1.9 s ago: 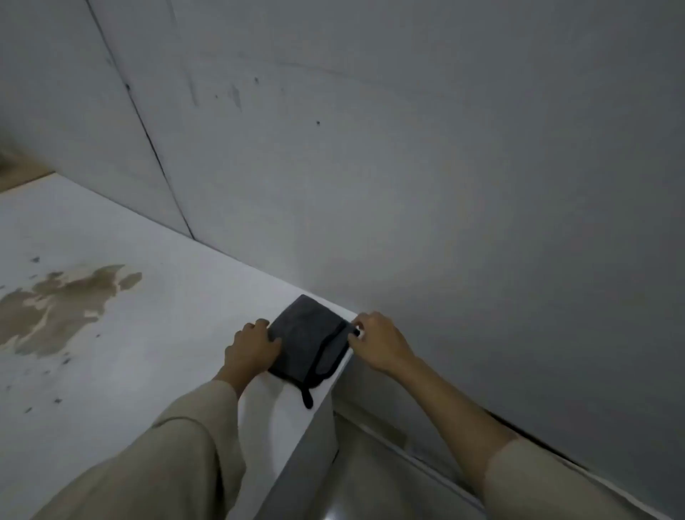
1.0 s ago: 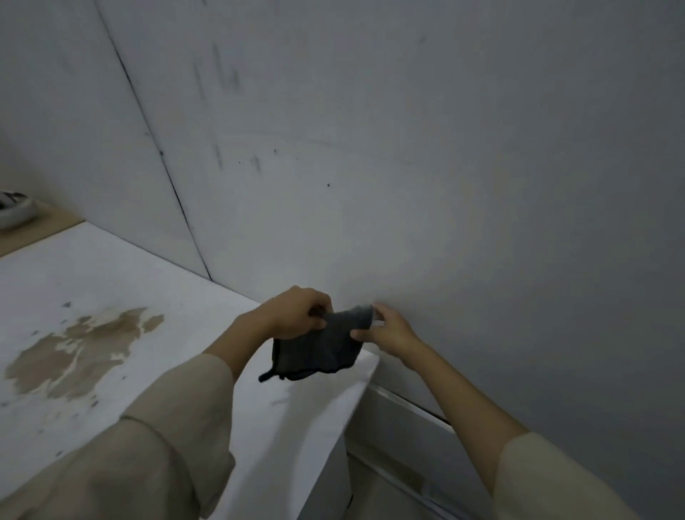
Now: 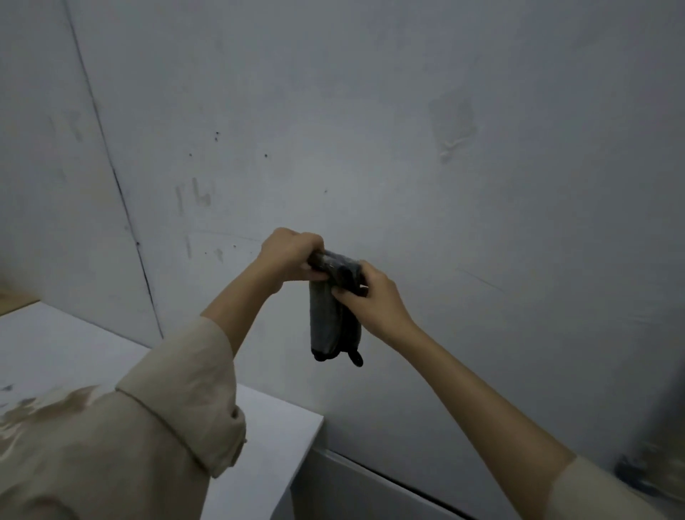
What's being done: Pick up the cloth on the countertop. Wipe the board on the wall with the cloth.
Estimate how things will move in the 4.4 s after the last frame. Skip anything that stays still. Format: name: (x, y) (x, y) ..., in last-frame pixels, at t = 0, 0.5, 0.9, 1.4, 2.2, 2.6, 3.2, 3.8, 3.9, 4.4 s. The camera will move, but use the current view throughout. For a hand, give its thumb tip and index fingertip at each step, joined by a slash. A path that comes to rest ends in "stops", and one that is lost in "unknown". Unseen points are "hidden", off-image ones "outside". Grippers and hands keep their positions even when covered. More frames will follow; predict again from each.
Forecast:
dark gray cloth: (333, 308) (307, 332) (333, 359) (502, 452) outside outside outside outside outside outside
left hand: (323, 251)/(321, 255) (301, 305)/(297, 295) (323, 336)/(318, 326) (494, 430)/(490, 420) outside outside outside outside outside outside
right hand: (332, 284)/(336, 266) (313, 310)/(305, 301) (337, 339)/(330, 328) (511, 422)/(500, 412) outside outside outside outside stops

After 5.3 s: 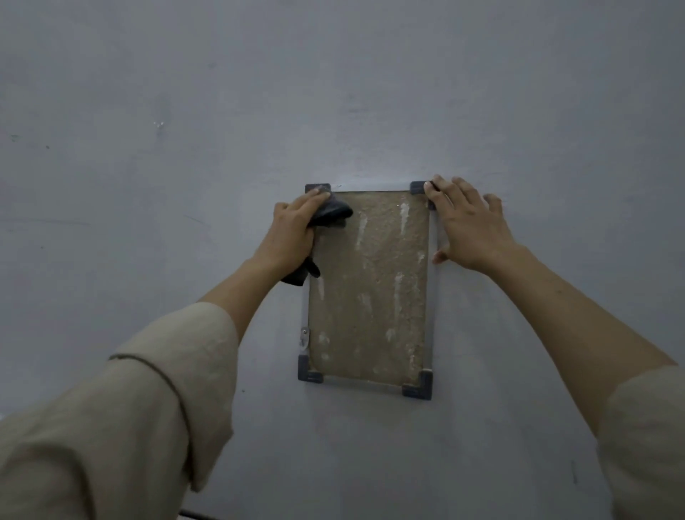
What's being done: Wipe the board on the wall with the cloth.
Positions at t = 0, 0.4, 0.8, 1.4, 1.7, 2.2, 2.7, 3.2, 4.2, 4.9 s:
dark gray cloth: (320, 220) (322, 225) (318, 225) (320, 227) (325, 230) (322, 247) (317, 240) (319, 233) (314, 265) (320, 262)
left hand: (302, 220)/(322, 189) (302, 228)/(325, 198) (297, 224)/(323, 197) (302, 225)/(323, 196) (306, 237)/(325, 204) (310, 242)/(335, 216) (302, 232)/(329, 207) (300, 228)/(321, 201) (302, 255)/(332, 236) (308, 255)/(336, 230)

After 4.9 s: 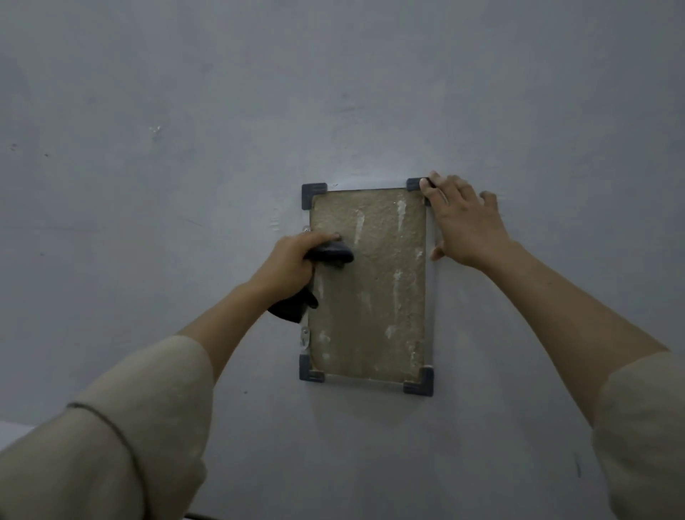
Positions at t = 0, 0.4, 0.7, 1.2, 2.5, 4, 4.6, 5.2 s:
dark gray cloth: (318, 263) (321, 243) (333, 246) (306, 224) (307, 275) (327, 247) (355, 253) (357, 240)
left hand: (306, 256)/(334, 230) (312, 237)/(335, 209) (325, 237)/(344, 208) (298, 215)/(314, 183) (295, 275)/(320, 240) (308, 241)/(322, 202) (343, 244)/(372, 213) (341, 236)/(365, 201)

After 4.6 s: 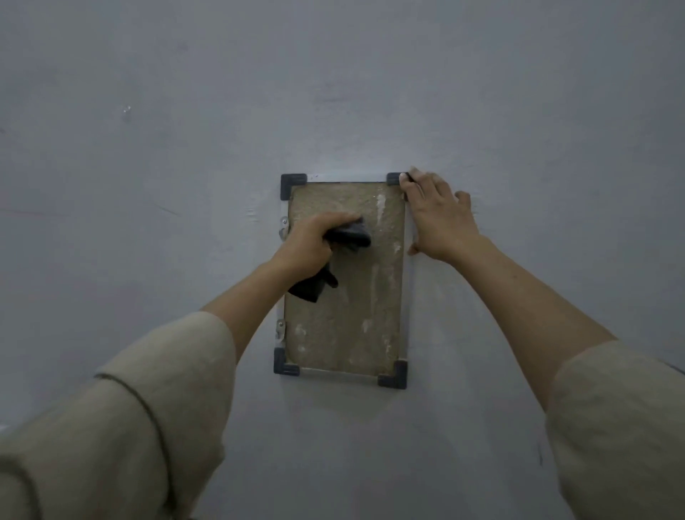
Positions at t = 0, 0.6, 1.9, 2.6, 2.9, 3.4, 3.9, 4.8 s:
dark gray cloth: (334, 246) (336, 233) (312, 256) (321, 272) (337, 263) (356, 257) (422, 208) (405, 201)
left hand: (321, 235)/(352, 206) (320, 228)/(345, 193) (291, 255)/(317, 222) (309, 262)/(335, 232) (327, 242)/(331, 224) (345, 214)/(375, 211) (321, 261)/(286, 206) (329, 290)/(289, 215)
right hand: (408, 248)/(407, 172) (407, 248)/(406, 172) (408, 248)/(408, 172) (408, 247)/(407, 171) (352, 223)/(355, 208) (332, 260)/(346, 209) (418, 203)/(424, 132) (412, 191)/(394, 157)

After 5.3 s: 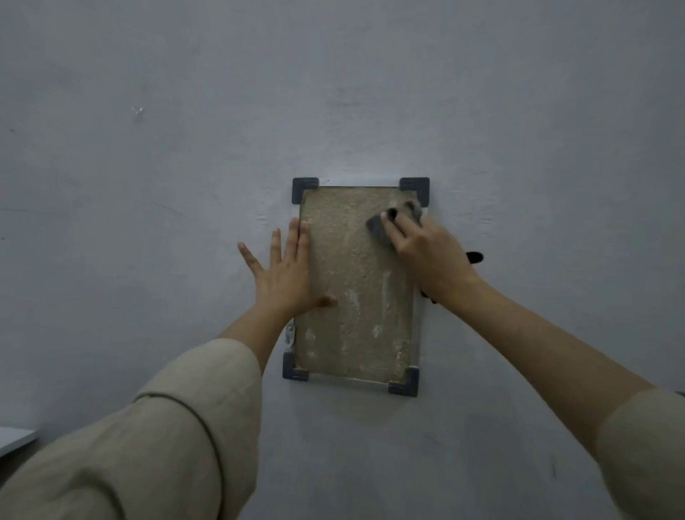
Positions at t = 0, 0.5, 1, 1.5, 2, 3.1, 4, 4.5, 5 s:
dark gray cloth: (399, 231) (404, 230) (430, 204) (422, 238) (423, 243) (414, 250) (393, 217) (390, 199) (390, 227)
right hand: (419, 249)/(398, 221) (435, 248)/(408, 228) (440, 207)/(428, 211) (435, 242)/(425, 237) (437, 245)/(428, 247) (426, 256)/(415, 259) (403, 220)/(397, 219) (402, 199)/(399, 194) (402, 228)/(390, 223)

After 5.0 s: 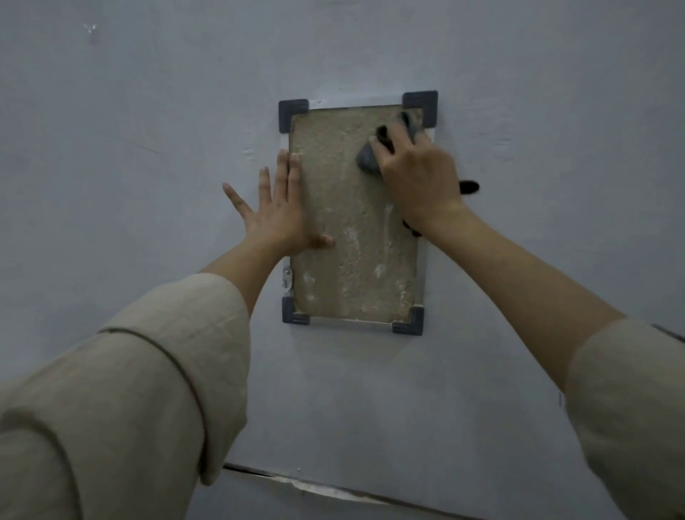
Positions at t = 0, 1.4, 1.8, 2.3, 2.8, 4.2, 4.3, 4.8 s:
dark gray cloth: (392, 152) (421, 233) (389, 199) (383, 197) (390, 204) (416, 264) (412, 258) (424, 249)
right hand: (406, 151)/(392, 149) (434, 235)/(413, 225) (395, 205)/(383, 205) (388, 204)/(378, 209) (391, 209)/(383, 206) (429, 260)/(412, 264) (424, 250)/(410, 258) (438, 253)/(415, 242)

